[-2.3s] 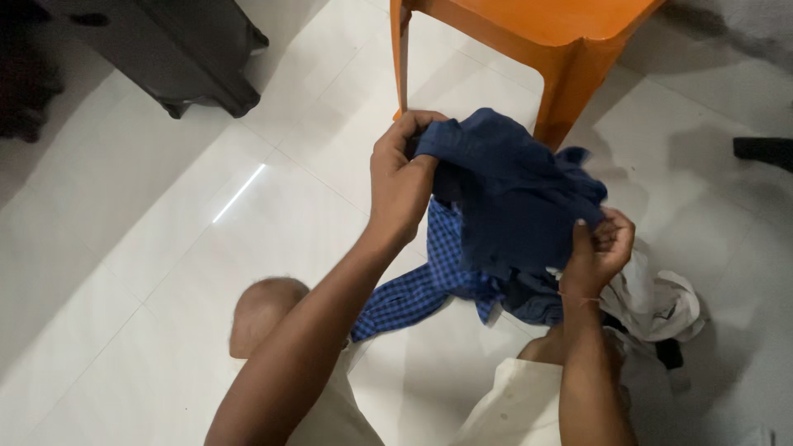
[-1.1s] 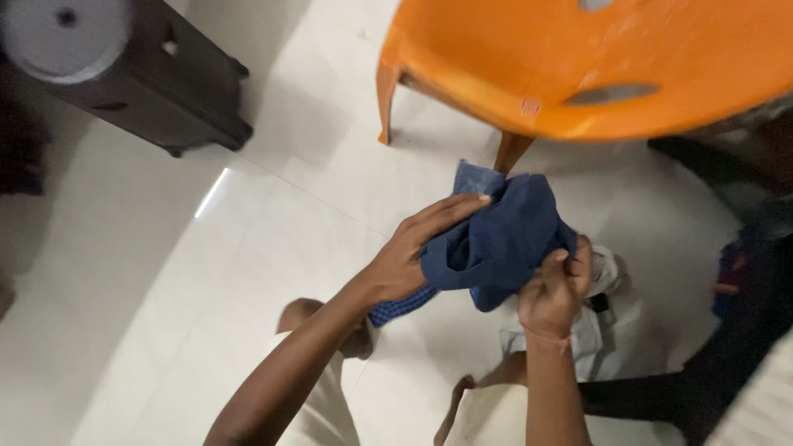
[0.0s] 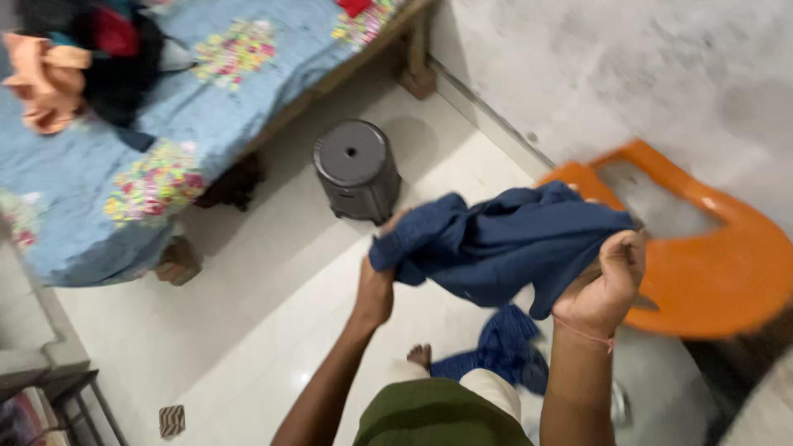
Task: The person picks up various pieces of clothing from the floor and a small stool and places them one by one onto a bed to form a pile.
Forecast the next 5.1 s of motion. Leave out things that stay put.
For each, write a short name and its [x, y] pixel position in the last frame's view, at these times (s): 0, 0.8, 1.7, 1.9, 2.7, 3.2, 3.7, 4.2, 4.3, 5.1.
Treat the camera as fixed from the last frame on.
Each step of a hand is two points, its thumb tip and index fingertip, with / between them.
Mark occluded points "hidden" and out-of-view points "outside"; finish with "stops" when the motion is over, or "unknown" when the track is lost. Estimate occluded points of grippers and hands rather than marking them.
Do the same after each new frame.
navy blue shirt: [502, 245] [344, 98] [185, 55] [159, 47] outside outside stops
left hand: [386, 248]/[401, 216] [356, 128]/[317, 98] [132, 63]/[102, 36] [111, 85]/[85, 63] outside [39, 25]/[44, 44] [110, 51]/[110, 41] [123, 46]/[120, 27] [132, 47]/[129, 28] [124, 155]/[134, 137]
right hand: [628, 234]/[607, 216] [380, 65]/[360, 45] [188, 53]/[186, 52] [157, 27]/[153, 29] outside outside [114, 30]/[116, 31] [136, 41]/[140, 33] [146, 44]/[149, 33] [134, 156]/[160, 133]

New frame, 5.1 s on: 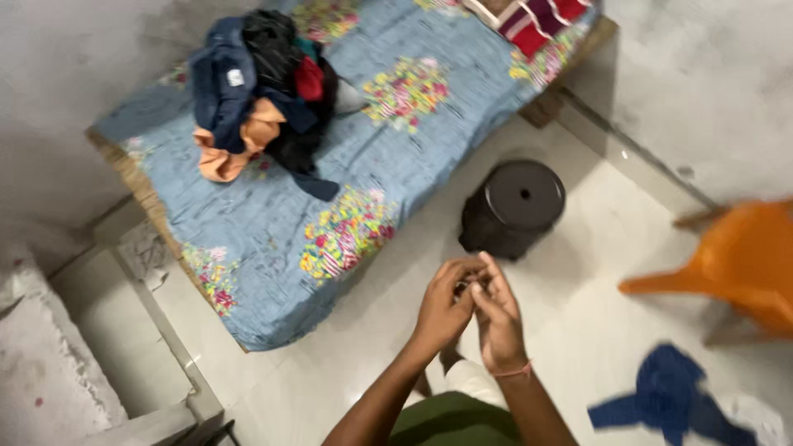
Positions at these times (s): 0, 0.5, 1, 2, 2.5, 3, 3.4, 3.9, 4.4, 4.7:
blue checked shirt: [663, 390] [663, 390] [663, 390] [663, 390] [663, 390] [663, 390] [663, 390] outside [638, 421] [637, 421]
left hand: [470, 285]/[480, 265] [586, 403]/[601, 385] outside outside outside outside outside outside outside/[697, 440] outside/[702, 444]
right hand: [477, 285]/[481, 252] [586, 406]/[597, 364] outside outside outside outside outside outside outside/[683, 432] outside/[664, 441]

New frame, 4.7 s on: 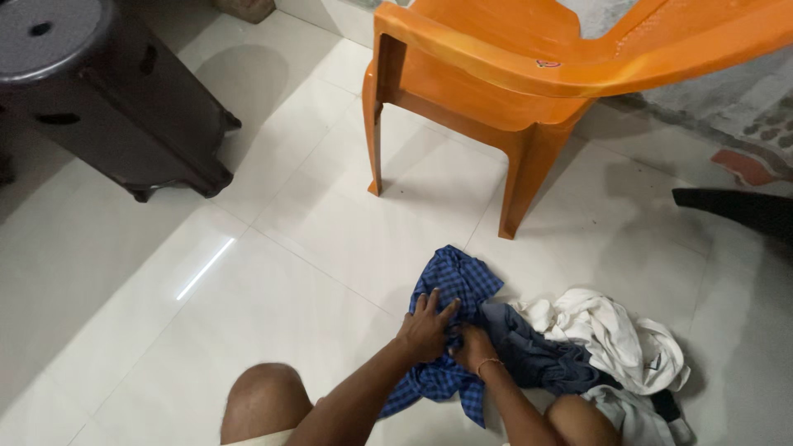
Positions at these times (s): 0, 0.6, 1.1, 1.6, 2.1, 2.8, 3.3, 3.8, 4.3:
blue checked shirt: [449, 322] [456, 306] [464, 288] [468, 278] [484, 279] [438, 280] [388, 250] outside hidden
left hand: [446, 344]/[459, 299] [448, 291]/[457, 257] [437, 272]/[441, 253] [451, 288]/[440, 256] [448, 299]/[434, 273] [399, 280]/[403, 270] [324, 248]/[328, 229] unknown
right hand: [452, 346]/[453, 328] [474, 297]/[490, 262] [490, 293]/[482, 267] [492, 297]/[483, 273] [512, 290]/[488, 275] [458, 296]/[439, 288] [410, 269]/[416, 238] outside unknown

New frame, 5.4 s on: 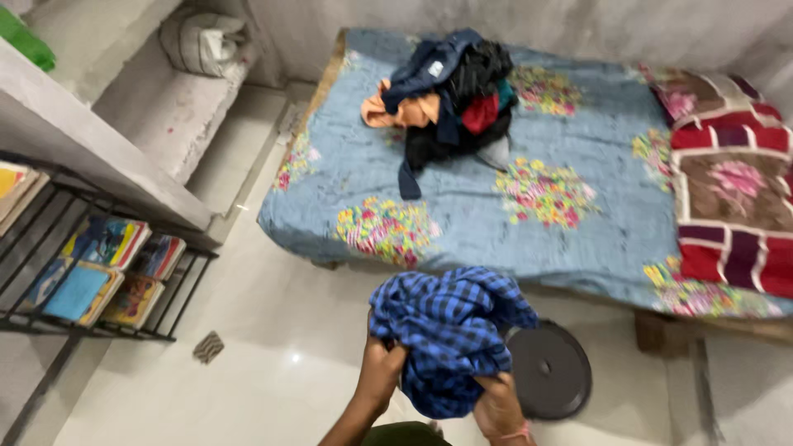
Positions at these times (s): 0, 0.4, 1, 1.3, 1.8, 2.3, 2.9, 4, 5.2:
blue checked shirt: [449, 334] [427, 240] [421, 168] [459, 45] [464, 28] [464, 28] [464, 28] hidden hidden
left hand: [410, 331]/[398, 299] [388, 246]/[378, 216] [393, 167]/[389, 152] [392, 54]/[382, 41] [387, 134]/[389, 126] [437, 149]/[443, 136] [446, 234]/[464, 225] outside outside
right hand: [473, 370]/[475, 339] [449, 272]/[454, 248] [446, 193]/[445, 182] [478, 80]/[482, 70] [451, 166]/[447, 161] [480, 162]/[480, 153] [474, 251]/[482, 244] outside outside

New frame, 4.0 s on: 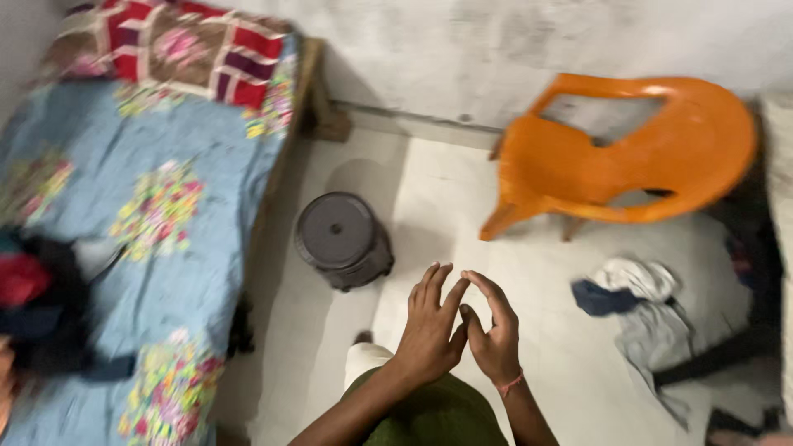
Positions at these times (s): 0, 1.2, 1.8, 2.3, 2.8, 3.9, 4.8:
left hand: [464, 327]/[465, 278] outside outside outside outside outside [773, 311]/[776, 286]
right hand: [468, 309]/[468, 276] outside outside outside outside outside/[792, 268] [782, 312]/[766, 281]

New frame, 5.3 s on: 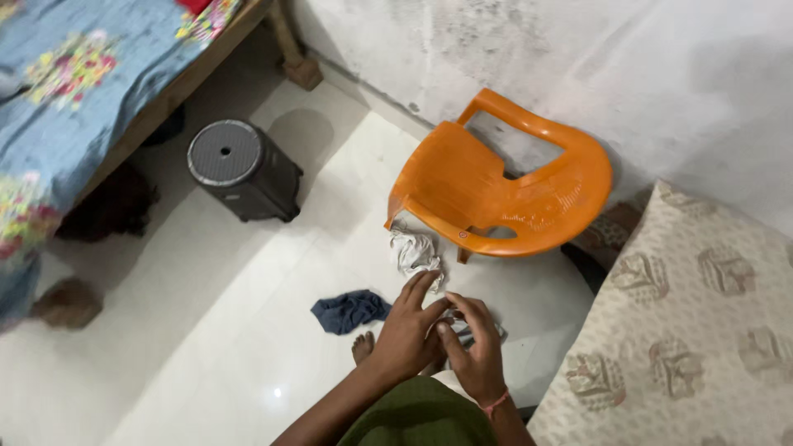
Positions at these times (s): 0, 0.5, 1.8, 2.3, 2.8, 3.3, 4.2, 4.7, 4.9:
left hand: [440, 328]/[452, 301] [407, 343]/[406, 311] [332, 401]/[322, 377] [356, 366]/[345, 344] [329, 373]/[283, 354] [229, 424]/[173, 406] [184, 379]/[136, 359] [211, 324]/[194, 303] [234, 317]/[216, 300]
right hand: [443, 326]/[448, 296] [408, 338]/[400, 309] [330, 406]/[314, 376] [357, 363]/[340, 343] [323, 384]/[285, 356] [215, 443]/[163, 413] [190, 374]/[170, 330] [223, 310]/[211, 283] [245, 304]/[235, 281]

